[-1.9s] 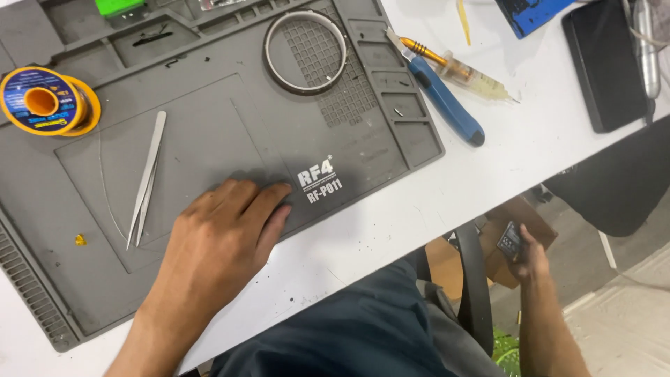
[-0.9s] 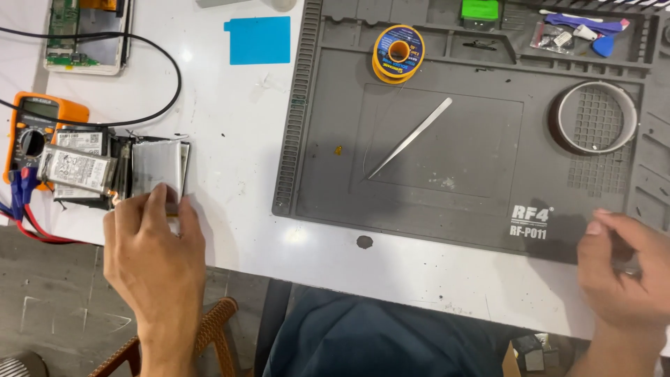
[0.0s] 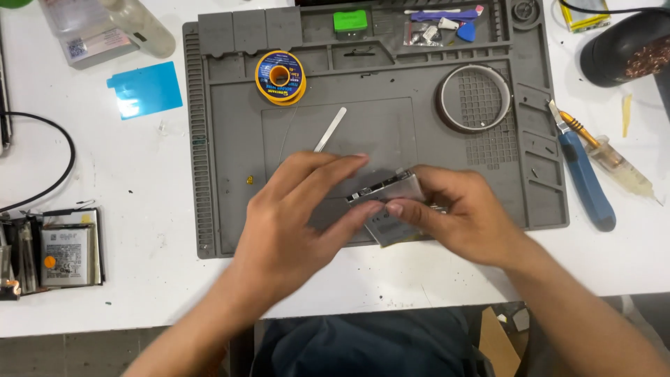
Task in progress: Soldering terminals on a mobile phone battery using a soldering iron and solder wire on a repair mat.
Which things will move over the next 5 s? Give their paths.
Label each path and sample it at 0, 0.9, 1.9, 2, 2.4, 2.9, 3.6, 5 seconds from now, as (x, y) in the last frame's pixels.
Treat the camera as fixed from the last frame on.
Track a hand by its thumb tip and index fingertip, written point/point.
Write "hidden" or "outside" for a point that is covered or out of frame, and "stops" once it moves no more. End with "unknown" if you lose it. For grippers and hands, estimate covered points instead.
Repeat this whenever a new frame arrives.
silver OPPO phone battery: (393, 206) (396, 196) (396, 205) (396, 205) (413, 179) (423, 175) (409, 132) (373, 165)
left hand: (371, 207)/(358, 164) (378, 186)/(377, 170) (367, 166)/(375, 179) (373, 166)/(379, 178) (374, 163)/(375, 170) (376, 164)/(380, 169) (369, 171)/(325, 205) (346, 233)/(358, 205)
right hand: (392, 214)/(387, 211) (395, 198)/(414, 210) (392, 196)/(396, 202) (391, 197)/(401, 205) (405, 179)/(417, 158) (419, 172)/(432, 138) (396, 102)/(391, 84) unknown

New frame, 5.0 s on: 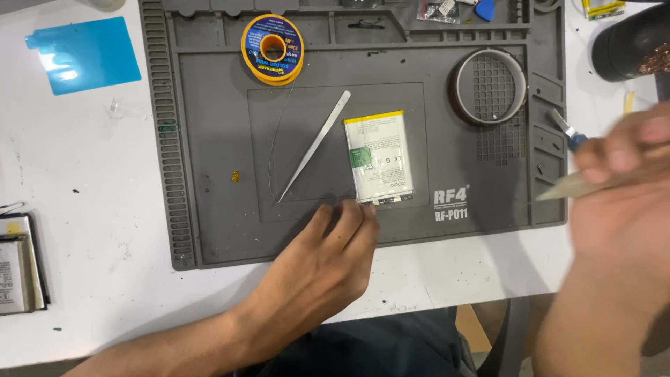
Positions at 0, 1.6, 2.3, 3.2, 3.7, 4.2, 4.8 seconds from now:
flux syringe with orange screwdriver plunger: hidden (473, 110) hidden (616, 150) stops
blue utility knife: (573, 136) (573, 136) (573, 136) (614, 163) (602, 159) stops
left hand: (358, 237)/(371, 205) (380, 244)/(373, 199) (359, 211)/(352, 203) unknown

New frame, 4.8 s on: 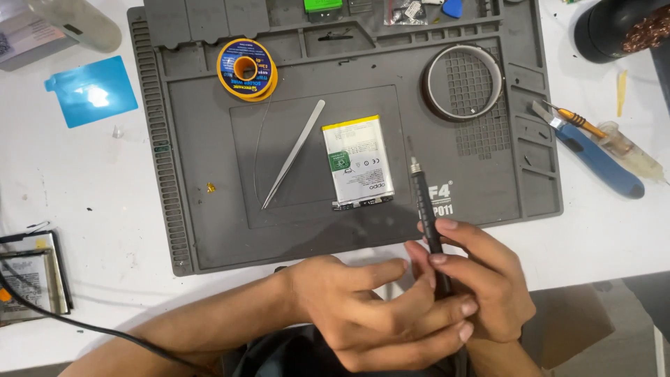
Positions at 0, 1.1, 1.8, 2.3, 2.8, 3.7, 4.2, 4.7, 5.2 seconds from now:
black soldering iron: (429, 230) (446, 266) (445, 264) (449, 263) (449, 265) (598, 214) outside (567, 167) (454, 249)
orange solder wire spool: (247, 70) (196, 88) (192, 93) stops
left hand: (434, 341)/(465, 323) (251, 105)/(228, 61) (341, 196)/(331, 207) (346, 203)/(334, 204) (346, 203)/(333, 205) (357, 216)/(330, 210) (355, 213)/(341, 198) (347, 214)/(333, 210) (351, 214)/(335, 204)
right hand: (417, 256)/(443, 258) (406, 238)/(410, 239) (397, 236)/(399, 243) (397, 236)/(402, 240) (395, 237)/(402, 242) (561, 161)/(572, 174) (638, 65)/(650, 52) unknown

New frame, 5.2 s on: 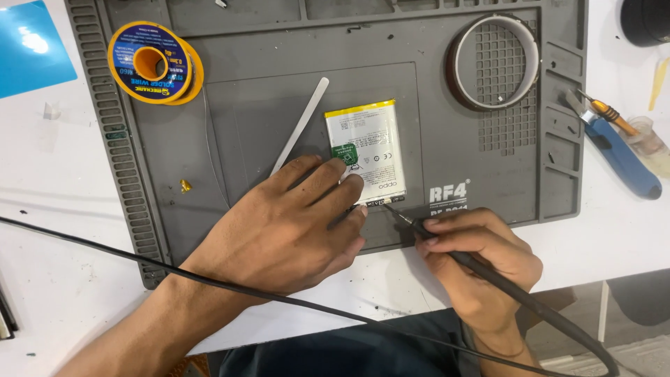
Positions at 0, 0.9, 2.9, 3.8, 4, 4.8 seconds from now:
black soldering iron: (476, 265) (493, 270) hidden outside outside (464, 283)
black tip cleaner with copper wool: (647, 19) (647, 19) (649, 47) (638, 48) (669, 51) (644, 54)
left hand: (363, 226)/(344, 213) (364, 230)/(345, 215) (383, 228)/(385, 201) (633, 4)/outside outside (339, 225)/(337, 235)
right hand: (427, 240)/(431, 245) (443, 249)/(453, 250) outside outside outside (420, 251)/(424, 254)

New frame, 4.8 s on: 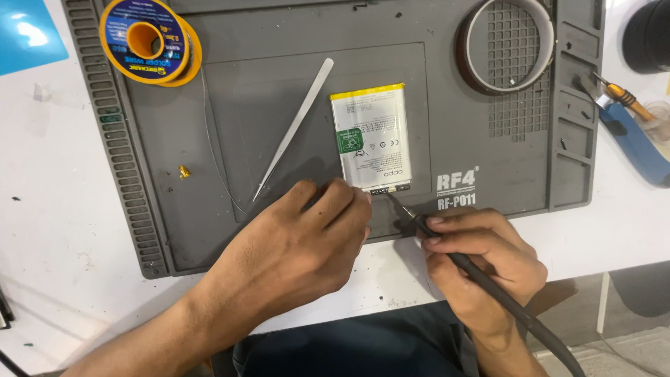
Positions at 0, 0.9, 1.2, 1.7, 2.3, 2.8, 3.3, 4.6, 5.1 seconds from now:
black soldering iron: (473, 272) (473, 275) (475, 275) (478, 276) outside outside (525, 272) (595, 257) (653, 213)
left hand: (345, 211)/(343, 222) (361, 216)/(349, 221) (374, 222)/(349, 222) (374, 226)/(350, 223) (414, 199)/(387, 223) (421, 191)/(398, 212) (372, 221)/(352, 226) (368, 219)/(349, 227) (359, 218)/(337, 242)
right hand: (427, 240)/(432, 243) (427, 242)/(430, 254) (432, 244)/(437, 255) (434, 246)/(439, 255) outside outside (480, 238)/(489, 238) (550, 240)/(560, 222) unknown

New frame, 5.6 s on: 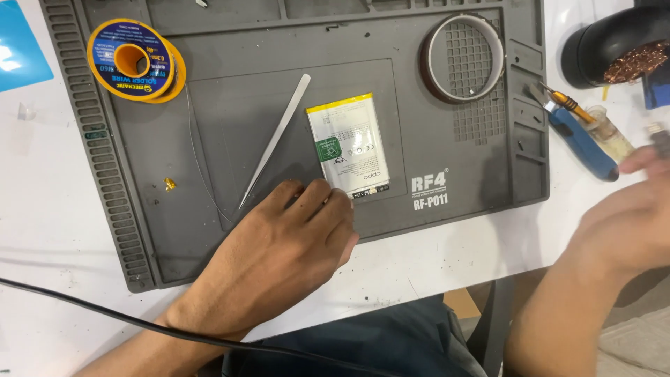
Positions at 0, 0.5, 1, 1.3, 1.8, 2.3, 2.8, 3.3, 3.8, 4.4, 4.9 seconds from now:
black soldering iron: (661, 140) (462, 254) (456, 257) (454, 259) (658, 157) (565, 204) (463, 256) (456, 254) (521, 247) hidden hidden
left hand: (345, 218)/(328, 236) (358, 220)/(338, 221) (357, 223)/(339, 223) (357, 224)/(338, 223) (345, 219)/(332, 232) (347, 222)/(335, 223) (358, 224)/(340, 217) (362, 226)/(342, 218) (358, 223)/(344, 216) (348, 219)/(335, 230) (346, 214)/(332, 229)
right hand: (657, 191)/(619, 186) (423, 229)/(417, 234) (414, 230)/(410, 234) (414, 232)/(409, 237) (644, 182)/(651, 182) unknown

